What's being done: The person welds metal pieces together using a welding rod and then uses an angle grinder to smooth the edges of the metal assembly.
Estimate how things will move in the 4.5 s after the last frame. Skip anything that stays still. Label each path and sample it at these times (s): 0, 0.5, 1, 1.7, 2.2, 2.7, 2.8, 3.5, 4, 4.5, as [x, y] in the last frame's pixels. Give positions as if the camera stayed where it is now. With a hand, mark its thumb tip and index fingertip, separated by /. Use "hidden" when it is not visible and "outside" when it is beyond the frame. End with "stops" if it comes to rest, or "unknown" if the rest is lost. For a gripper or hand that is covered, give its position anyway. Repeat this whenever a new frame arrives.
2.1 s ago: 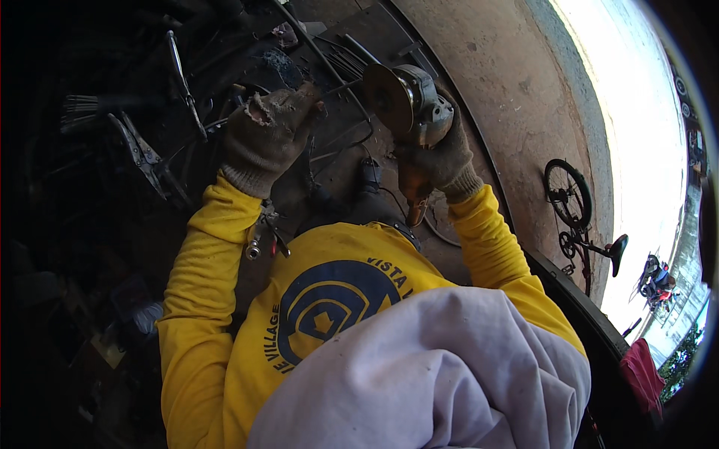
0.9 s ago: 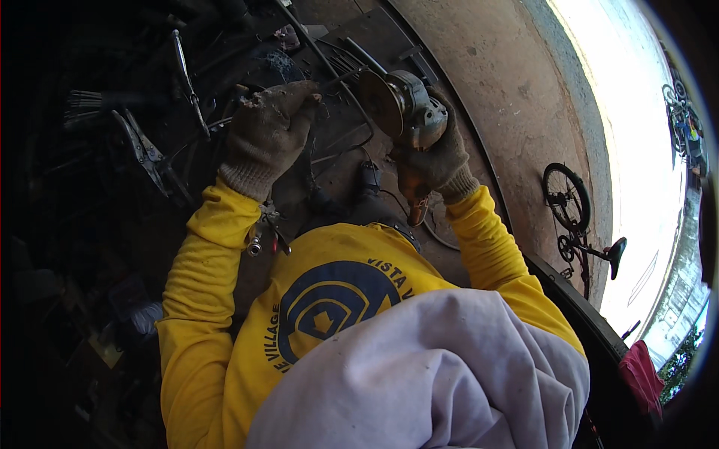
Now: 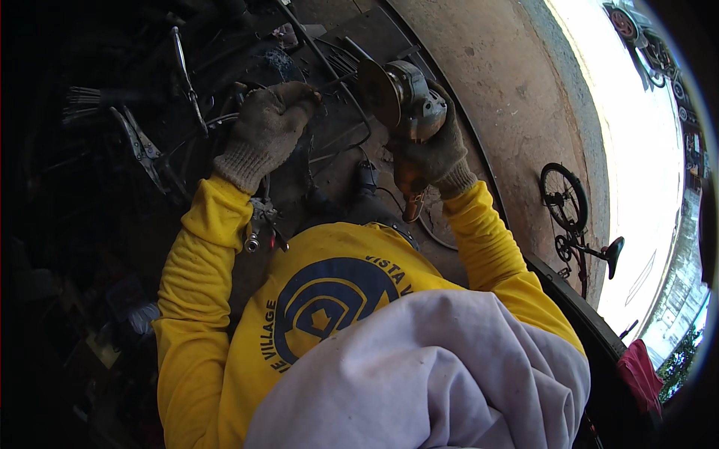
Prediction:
orange angle grinder: [413, 122] [414, 123] [413, 126] [407, 134] [409, 139] [406, 138] [406, 137] [401, 134] stops
short curved metal rod: [320, 88] [322, 93] [322, 97] [318, 109] [317, 105] hidden hidden hidden hidden hidden
left hand: [313, 102]/[320, 100] [312, 111]/[319, 106] [315, 106]/[321, 112] [310, 117]/[304, 113] [302, 121]/[298, 113] [305, 119]/[300, 109] [306, 118]/[300, 110] [305, 120]/[307, 111] stops
right hand: [388, 142]/[425, 85] [388, 141]/[426, 85] [388, 138]/[423, 87] [388, 145]/[417, 100] [389, 146]/[419, 104] [386, 143]/[416, 102] [386, 145]/[416, 102] [381, 146]/[412, 100] stops

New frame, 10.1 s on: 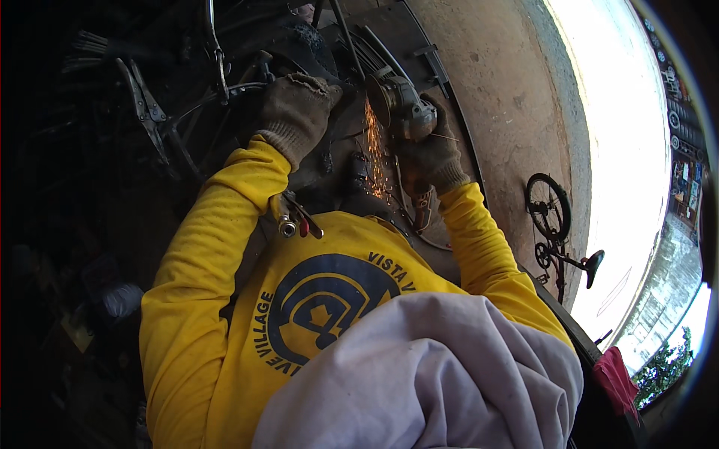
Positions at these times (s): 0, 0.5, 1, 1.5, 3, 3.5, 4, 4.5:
orange angle grinder: [411, 127] [409, 126] [413, 128] [440, 139] [450, 134] [483, 119] [475, 127] [424, 156]
short curved metal rod: hidden hidden hidden [313, 59] [315, 88] [419, 86] hidden hidden
left hand: [322, 99]/[324, 94] [319, 103]/[324, 94] [322, 99]/[323, 93] [303, 38]/[306, 40] [279, 52]/[292, 44] [435, 117]/[433, 105] [423, 155]/[420, 145] [374, 208]/[376, 193]
right hand: [388, 138]/[426, 97] [390, 135]/[424, 98] [394, 131]/[418, 99] [424, 137]/[440, 118] [436, 133]/[461, 108] [501, 93]/[497, 79] [510, 110]/[487, 88] [450, 144]/[430, 126]

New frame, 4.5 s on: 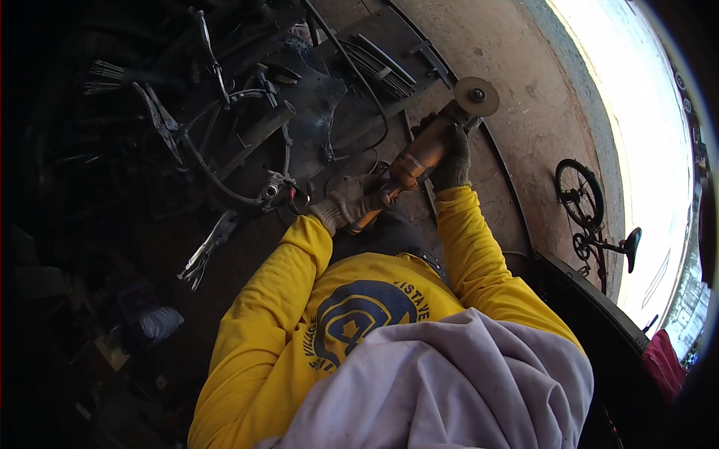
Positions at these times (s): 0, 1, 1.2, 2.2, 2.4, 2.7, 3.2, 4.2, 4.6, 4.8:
orange angle grinder: [433, 144] [344, 212] hidden hidden hidden hidden hidden hidden hidden hidden
short curved metal rod: hidden hidden hidden hidden [156, 273] [115, 247] [120, 236] [219, 197] [240, 194] [250, 186]
left hand: [390, 202]/[392, 189] [325, 216]/[308, 207] [308, 232]/[292, 223] [214, 273]/[219, 268] [152, 267]/[153, 258] [84, 250]/[83, 230] [57, 215]/[52, 215] [203, 180]/[219, 182] [227, 183]/[241, 180] [225, 186]/[239, 182]
right hand: [455, 127]/[434, 114] [326, 151]/[346, 139] [331, 139]/[349, 123] [364, 140]/[379, 123] [409, 130]/[408, 121] [294, 254]/[296, 204] [171, 249]/[156, 230] [288, 240]/[298, 222] [277, 214]/[288, 200] [271, 203]/[280, 190]

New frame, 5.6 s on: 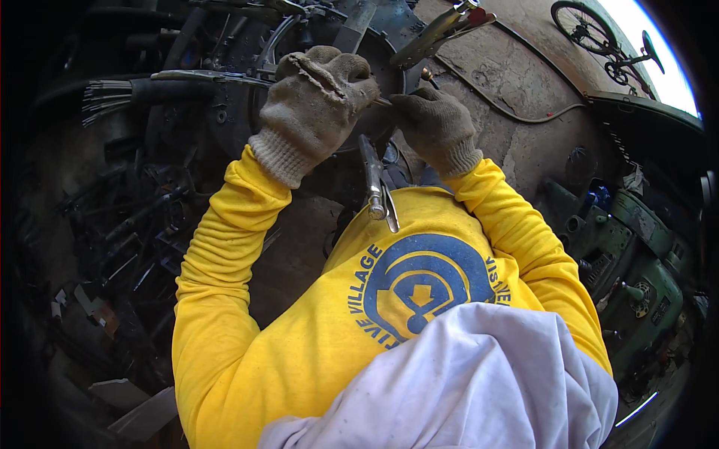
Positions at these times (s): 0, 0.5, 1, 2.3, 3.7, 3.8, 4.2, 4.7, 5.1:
right hand: [398, 115]/[394, 102] [401, 113]/[395, 102] [400, 113]/[395, 102] [400, 124]/[402, 102] [404, 122]/[408, 99] [418, 121]/[425, 96] [448, 138]/[455, 122] [443, 122]/[447, 107] outside

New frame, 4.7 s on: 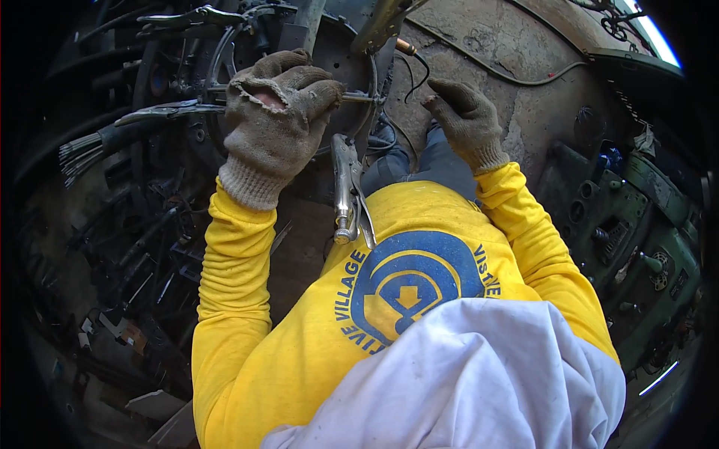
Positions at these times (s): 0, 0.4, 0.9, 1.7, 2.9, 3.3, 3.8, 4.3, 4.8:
electrode holder with welding rod: hidden hidden hidden hidden [567, 207] [544, 244] [526, 262] stops
left hand: [320, 102]/[334, 83] [336, 98]/[336, 83] [339, 103]/[340, 94] [343, 99]/[342, 88] [323, 92]/[337, 75] [325, 87]/[334, 72] [326, 88]/[332, 72] [313, 92]/[327, 74] [309, 98]/[328, 81]

